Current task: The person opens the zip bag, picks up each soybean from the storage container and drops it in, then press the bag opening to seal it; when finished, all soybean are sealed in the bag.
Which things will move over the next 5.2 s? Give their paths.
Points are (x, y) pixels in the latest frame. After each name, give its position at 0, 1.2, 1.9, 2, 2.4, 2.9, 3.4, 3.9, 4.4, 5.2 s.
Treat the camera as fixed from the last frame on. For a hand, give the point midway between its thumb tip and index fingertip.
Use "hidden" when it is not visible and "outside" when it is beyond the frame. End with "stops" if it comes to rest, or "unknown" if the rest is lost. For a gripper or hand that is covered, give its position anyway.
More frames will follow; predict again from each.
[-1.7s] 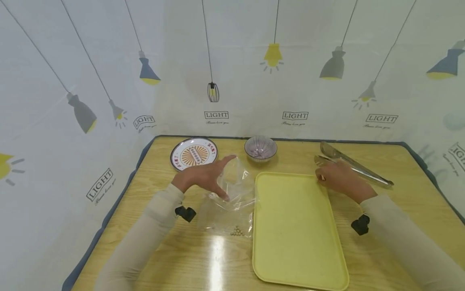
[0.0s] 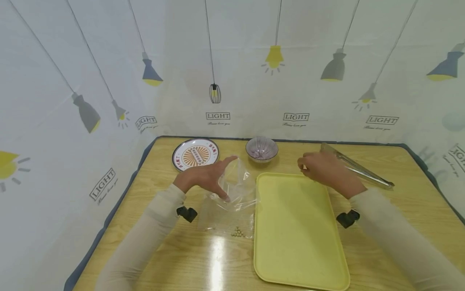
soybean: (304, 167) (230, 178) hidden hidden hidden hidden hidden hidden hidden hidden
soybean: hidden hidden hidden hidden hidden hidden hidden (316, 174) (300, 170) (270, 167)
right hand: (299, 170) (232, 178) (268, 166) (275, 167) (301, 172) (316, 178) (315, 178) (311, 176) (295, 173) (267, 169)

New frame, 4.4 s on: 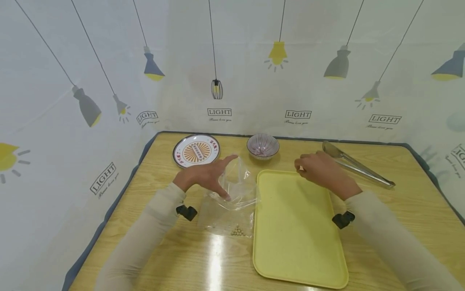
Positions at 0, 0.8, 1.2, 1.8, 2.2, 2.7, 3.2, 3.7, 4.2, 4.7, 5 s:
clear plastic zip bag: (230, 201) (230, 201) (230, 202) (229, 203) (229, 202) (230, 196) (230, 190) (231, 185) (227, 174) (225, 173) (222, 177)
soybean: (301, 168) (271, 165) (247, 169) (237, 173) hidden hidden hidden hidden hidden hidden hidden
right hand: (296, 171) (268, 167) (246, 169) (239, 174) (241, 182) (246, 179) (255, 166) (264, 144) (256, 146) (253, 153) (255, 160)

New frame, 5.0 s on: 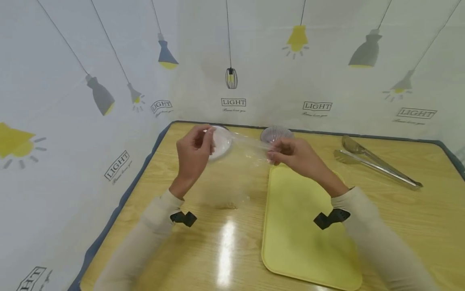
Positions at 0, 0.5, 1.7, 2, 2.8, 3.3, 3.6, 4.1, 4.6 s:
clear plastic zip bag: (234, 171) (238, 179) (234, 178) (229, 178) (217, 173) (217, 176) (219, 175) (223, 175) (222, 176)
left hand: (216, 131) (221, 135) (226, 140) (217, 135) (210, 133) (212, 134) (220, 135) (222, 137) (223, 140)
right hand: (268, 155) (256, 145) (237, 147) (246, 150) (234, 145) (227, 144) stops

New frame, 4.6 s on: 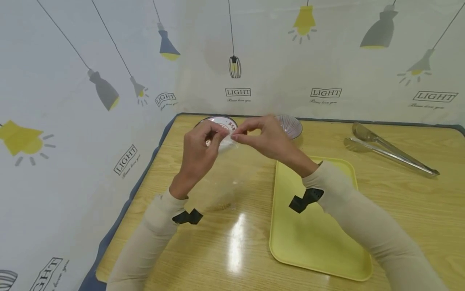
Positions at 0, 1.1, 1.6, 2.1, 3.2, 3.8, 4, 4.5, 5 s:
clear plastic zip bag: (227, 170) (226, 169) (226, 168) hidden (224, 146) (245, 184) (243, 193) (242, 194) (239, 196)
left hand: (227, 133) (222, 132) (217, 131) unknown
right hand: (234, 139) (259, 149) (267, 149) (277, 151) (251, 194) (269, 230) (269, 235) (263, 197) (258, 174)

